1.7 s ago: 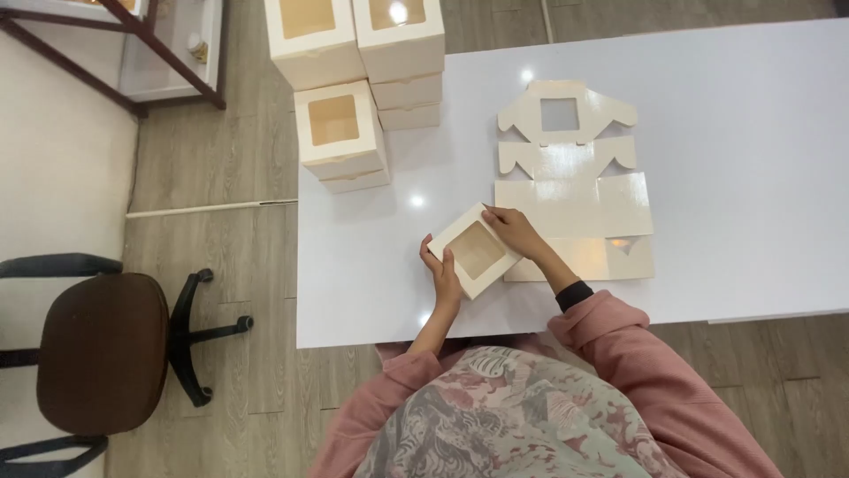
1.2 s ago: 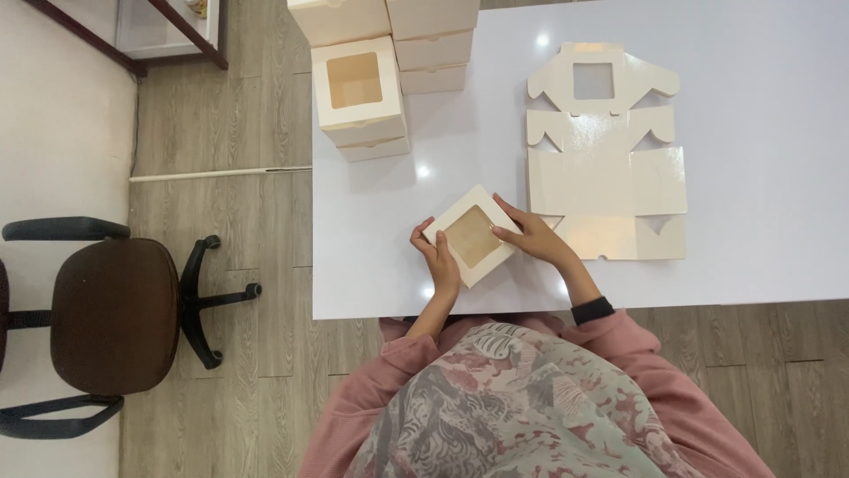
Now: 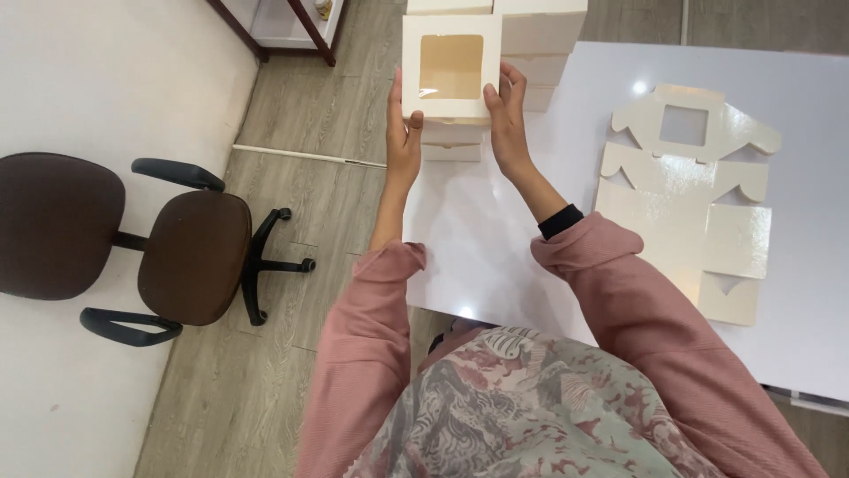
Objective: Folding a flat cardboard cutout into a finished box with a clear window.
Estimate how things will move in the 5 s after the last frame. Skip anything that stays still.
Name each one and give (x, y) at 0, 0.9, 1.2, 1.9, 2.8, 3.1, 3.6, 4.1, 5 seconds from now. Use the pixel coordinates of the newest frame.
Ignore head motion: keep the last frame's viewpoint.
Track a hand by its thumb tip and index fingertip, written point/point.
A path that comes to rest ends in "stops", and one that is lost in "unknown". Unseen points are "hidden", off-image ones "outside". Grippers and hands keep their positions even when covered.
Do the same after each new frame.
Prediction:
left hand: (415, 112)/(398, 72) (414, 108)/(409, 84) (385, 141)/(350, 122) (587, 296)/(594, 277) (593, 282)/(601, 273) (595, 269)/(601, 269) (604, 277)/(547, 240) (640, 294)/(636, 258) (641, 316)/(646, 282)
right hand: (489, 86)/(497, 64) (472, 104)/(491, 72) (510, 157)/(535, 117) (627, 304)/(638, 281) (626, 291)/(629, 283) (635, 283)/(643, 286) (716, 291)/(809, 267) (704, 293)/(749, 255) (671, 302)/(671, 269)

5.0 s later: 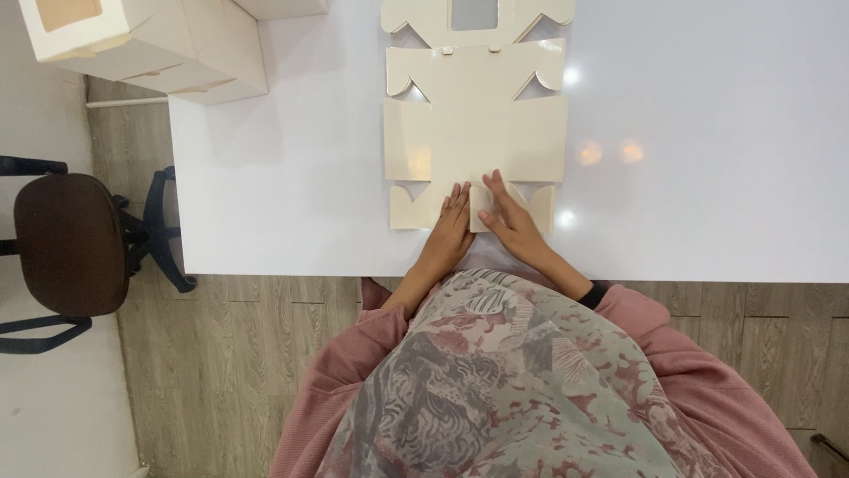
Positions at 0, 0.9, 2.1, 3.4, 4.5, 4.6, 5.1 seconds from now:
left hand: (475, 226)/(473, 192) (414, 204)/(413, 191) (410, 184)/(409, 175) (432, 155)/(424, 127) (438, 168)/(428, 131) (442, 165)/(444, 139) (490, 140)/(490, 125)
right hand: (480, 214)/(484, 177) (522, 192)/(525, 179) (552, 161)/(557, 152) (503, 142)/(514, 130) (533, 182)/(548, 151) (511, 212)/(546, 169) (520, 204)/(521, 176)

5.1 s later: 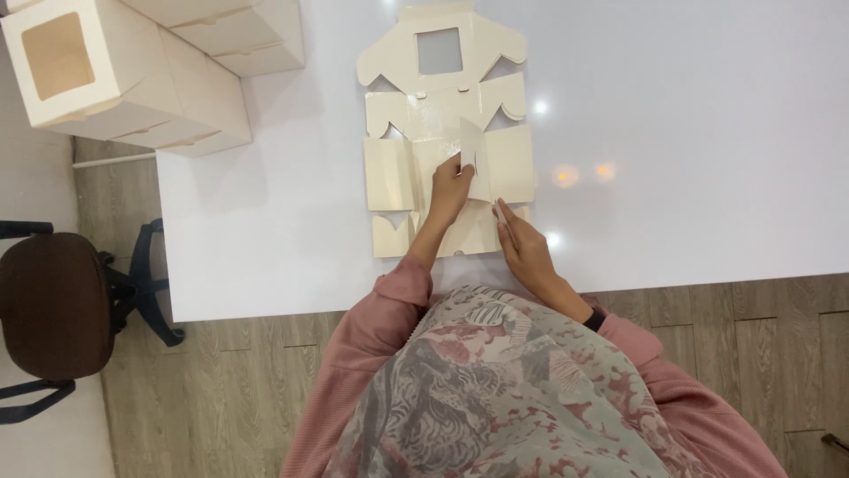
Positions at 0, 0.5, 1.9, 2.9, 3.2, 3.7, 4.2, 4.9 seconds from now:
left hand: (467, 169)/(465, 156) (466, 189)/(467, 178) (410, 196)/(387, 183) (394, 190)/(392, 178) (403, 212)/(367, 192) (413, 226)/(406, 207) (419, 224)/(416, 205) (427, 208)/(422, 194)
right hand: (501, 226)/(498, 200) (477, 181)/(485, 200) (453, 179)/(463, 158) (475, 163)/(503, 162) (441, 174)/(457, 169) (425, 192)/(433, 187) (430, 192)/(434, 192) (431, 184)/(437, 198)

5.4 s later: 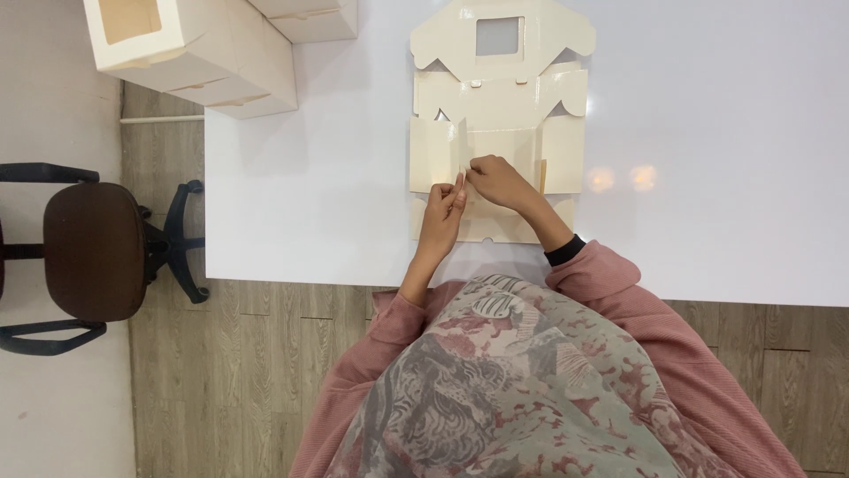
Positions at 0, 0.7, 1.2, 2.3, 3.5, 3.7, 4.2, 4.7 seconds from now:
cream cardboard cutout with window: (500, 130) (498, 130) (498, 132) (494, 125) (520, 159) (519, 176) (525, 158) (517, 152)
left hand: (461, 191)/(461, 178) (461, 192)/(459, 173) (452, 193)/(455, 204) (444, 184)/(441, 173) (431, 189)/(438, 175) (432, 190)/(444, 174) (400, 208)/(390, 171) (469, 212)/(431, 153)
right hand: (473, 173)/(479, 186) (473, 173)/(478, 189) (466, 177)/(475, 194) (475, 181)/(470, 161) (550, 152)/(627, 84) (544, 171)/(586, 102) (553, 150)/(608, 142) (524, 152)/(566, 122)

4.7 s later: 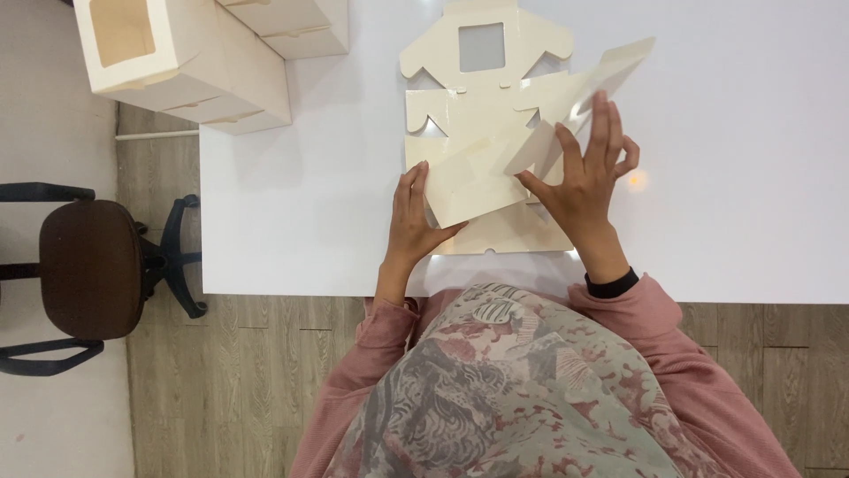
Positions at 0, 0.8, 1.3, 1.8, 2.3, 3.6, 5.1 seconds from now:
cream cardboard cutout with window: (511, 162) (500, 156) (497, 156) (493, 165) (491, 161) (512, 165) (537, 133)
left hand: (466, 222)/(426, 165) (463, 231)/(445, 170) (464, 232)/(447, 169) (468, 194)/(474, 178) (475, 185)/(479, 183) (510, 173)/(512, 176) (494, 165)/(497, 150)
right hand: (518, 162)/(558, 132) (490, 159)/(518, 140) (496, 159)/(515, 146) (488, 164)/(511, 155) (485, 180)/(498, 162) (503, 149)/(513, 163) (510, 233)/(624, 177)

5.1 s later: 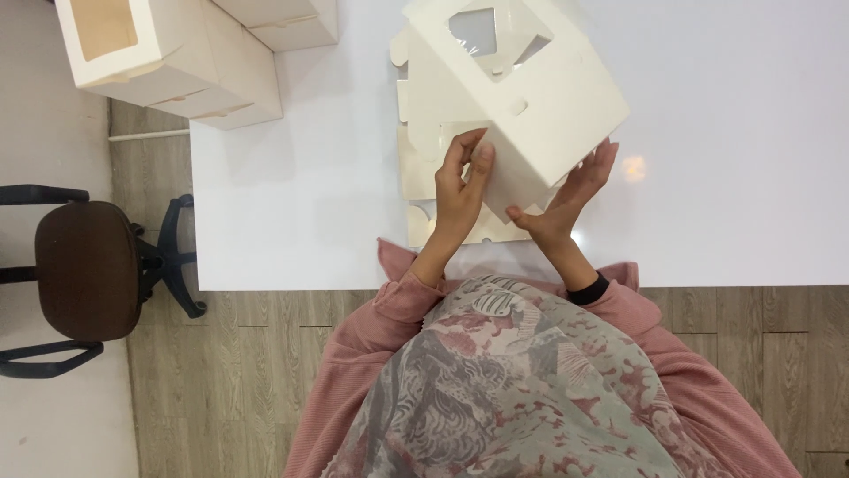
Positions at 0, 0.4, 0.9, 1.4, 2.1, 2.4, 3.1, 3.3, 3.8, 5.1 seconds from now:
cream cardboard cutout with window: (528, 113) (486, 137) (477, 145) (508, 120) (481, 171) (491, 175) (501, 169) (502, 166) (502, 164) (504, 155)
left hand: (485, 147)/(488, 132) (415, 162)/(437, 157) (413, 142)/(438, 136) (415, 152)/(418, 125) (470, 182)/(469, 151) (484, 185)/(453, 170) (492, 178)/(459, 169) (502, 184)/(470, 173) (497, 174)/(466, 170) (512, 187)/(479, 176)
right hand: (504, 216)/(617, 156) (509, 242)/(617, 185) (529, 191)/(527, 183) (537, 154)/(541, 151) (514, 182)/(517, 185) (520, 176)/(519, 180) (522, 169)/(526, 174) (521, 172)/(525, 175) (525, 169)/(531, 174) (516, 172)/(532, 175)

